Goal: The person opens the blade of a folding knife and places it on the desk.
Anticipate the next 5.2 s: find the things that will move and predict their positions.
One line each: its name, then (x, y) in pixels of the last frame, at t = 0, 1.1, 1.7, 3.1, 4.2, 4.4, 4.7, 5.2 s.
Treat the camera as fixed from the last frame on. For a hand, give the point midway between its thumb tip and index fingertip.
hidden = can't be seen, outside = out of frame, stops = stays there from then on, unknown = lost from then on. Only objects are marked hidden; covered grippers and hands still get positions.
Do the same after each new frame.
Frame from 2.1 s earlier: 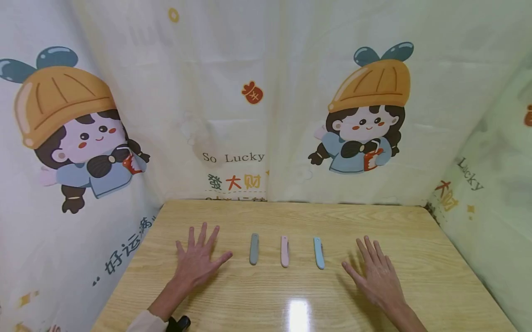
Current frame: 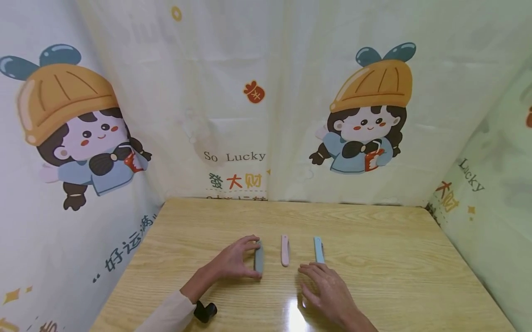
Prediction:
gray-green folding knife: (258, 258) (277, 282) (280, 283) (283, 298) stops
left hand: (261, 265) (279, 288) (283, 286) (284, 285) (278, 285) stops
right hand: (300, 281) (282, 291) (284, 289) (285, 290) (290, 289) (290, 287) stops

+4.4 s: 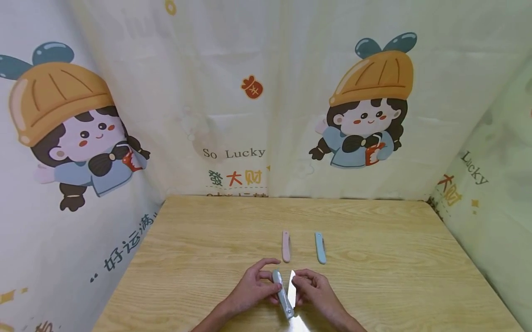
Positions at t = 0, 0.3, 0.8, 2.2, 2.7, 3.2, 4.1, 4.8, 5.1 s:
gray-green folding knife: (283, 298) (287, 299) (288, 305) (292, 306) (288, 301) (286, 298) (275, 263) (255, 246) (255, 244)
left hand: (281, 280) (283, 282) (280, 281) (281, 303) (277, 305) (277, 308) (267, 274) (258, 251) (258, 250)
right hand: (291, 284) (292, 285) (295, 284) (303, 281) (305, 279) (305, 278) (304, 278) (297, 287) (296, 290)

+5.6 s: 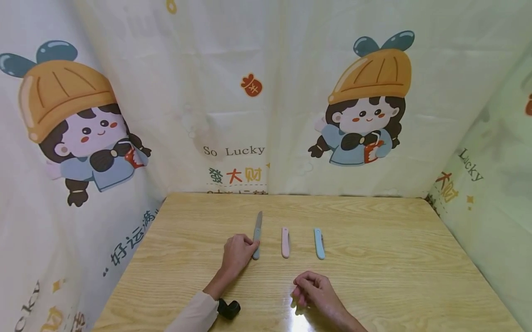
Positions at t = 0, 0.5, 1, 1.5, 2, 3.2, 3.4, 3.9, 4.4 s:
pink folding knife: (285, 243) (285, 243) (285, 243) (285, 244) (285, 244) (294, 272) (294, 275) (297, 279) (293, 276)
left hand: (256, 246) (255, 237) (282, 239) (288, 244) (289, 246) (298, 279) stops

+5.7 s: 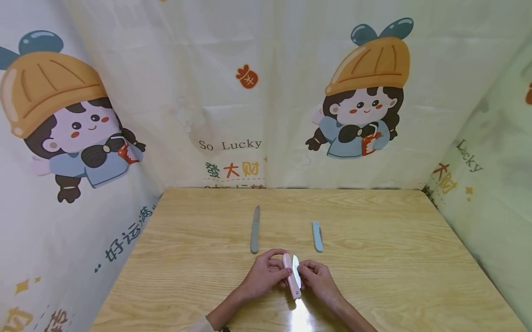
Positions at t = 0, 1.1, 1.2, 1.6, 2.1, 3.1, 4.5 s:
left hand: (290, 266) (286, 266) (285, 266) (285, 266) (292, 287) (286, 290) (281, 280)
right hand: (297, 272) (295, 271) (295, 270) (298, 270) (299, 273) (304, 263) (310, 259)

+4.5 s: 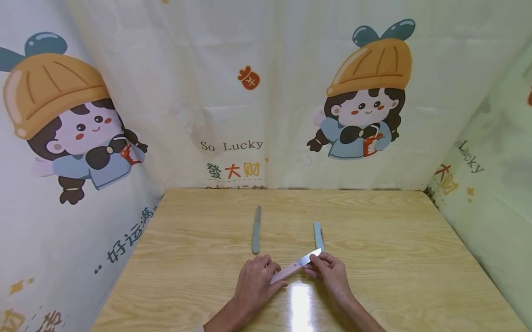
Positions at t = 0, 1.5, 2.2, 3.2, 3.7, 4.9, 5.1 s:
pink folding knife: (292, 268) (283, 232) stops
light blue folding knife: (318, 236) (318, 236) (318, 236) (318, 236) (318, 236) (314, 245) (307, 253)
left hand: (282, 281) (285, 239) (284, 237) (286, 245) (289, 251) (295, 255) (297, 257)
right hand: (311, 260) (303, 267) (303, 268) (311, 257) (324, 238) (314, 244) (307, 252)

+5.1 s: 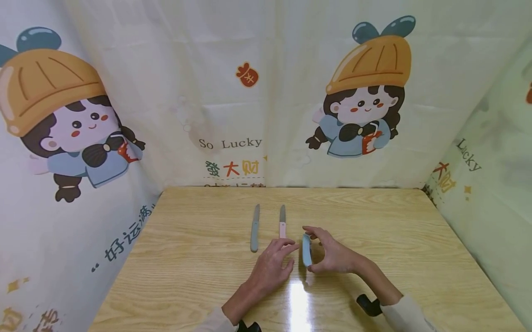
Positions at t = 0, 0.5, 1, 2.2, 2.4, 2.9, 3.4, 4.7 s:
light blue folding knife: (306, 251) (299, 260) (294, 251) (294, 269) (295, 268) (293, 267) (293, 269) (299, 273)
left hand: (296, 255) (300, 262) (298, 258) (296, 260) (296, 260) (294, 258) (296, 259) (298, 273)
right hand: (306, 250) (298, 257) (308, 245) (297, 267) (297, 267) (299, 265) (295, 264) (301, 261)

